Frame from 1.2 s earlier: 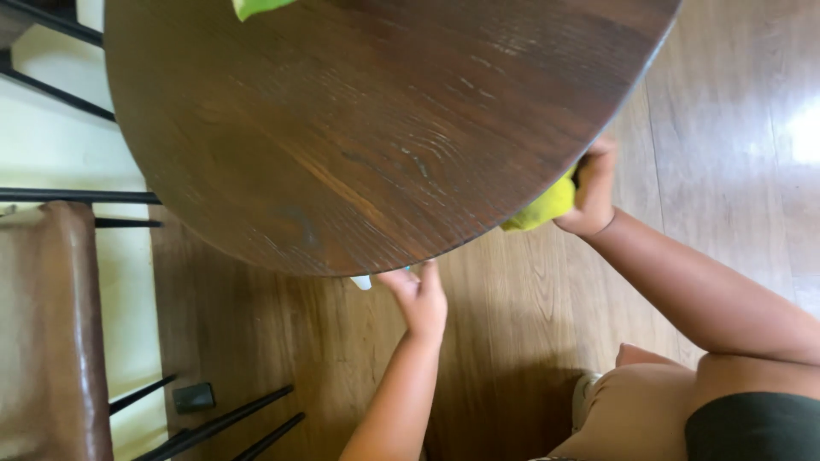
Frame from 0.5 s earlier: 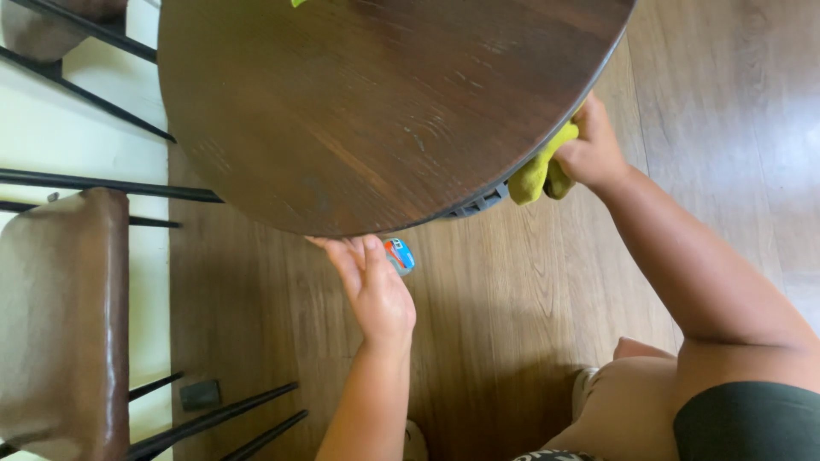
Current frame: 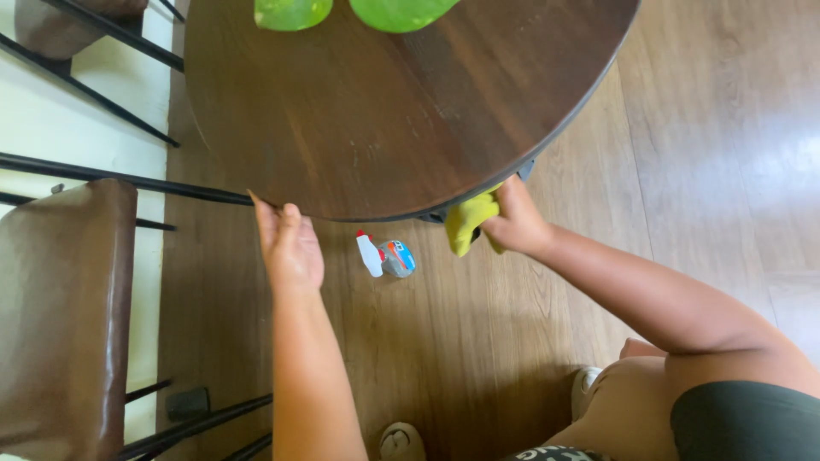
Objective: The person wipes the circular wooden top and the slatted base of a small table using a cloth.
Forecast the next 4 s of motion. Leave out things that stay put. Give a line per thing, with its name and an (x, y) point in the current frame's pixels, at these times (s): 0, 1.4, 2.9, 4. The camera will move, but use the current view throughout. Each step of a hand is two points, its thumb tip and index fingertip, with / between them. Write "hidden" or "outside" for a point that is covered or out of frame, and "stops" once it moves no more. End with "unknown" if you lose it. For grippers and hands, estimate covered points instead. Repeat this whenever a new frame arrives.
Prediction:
yellow-green cleaning cloth: (470, 219) (486, 235) hidden hidden
left hand: (294, 207)/(258, 177) (434, 270)/(412, 230) (438, 280)/(426, 241) (439, 285)/(421, 244)
right hand: (473, 211)/(463, 171) (490, 213)/(527, 235) (481, 236)/(479, 228) (474, 235)/(473, 220)

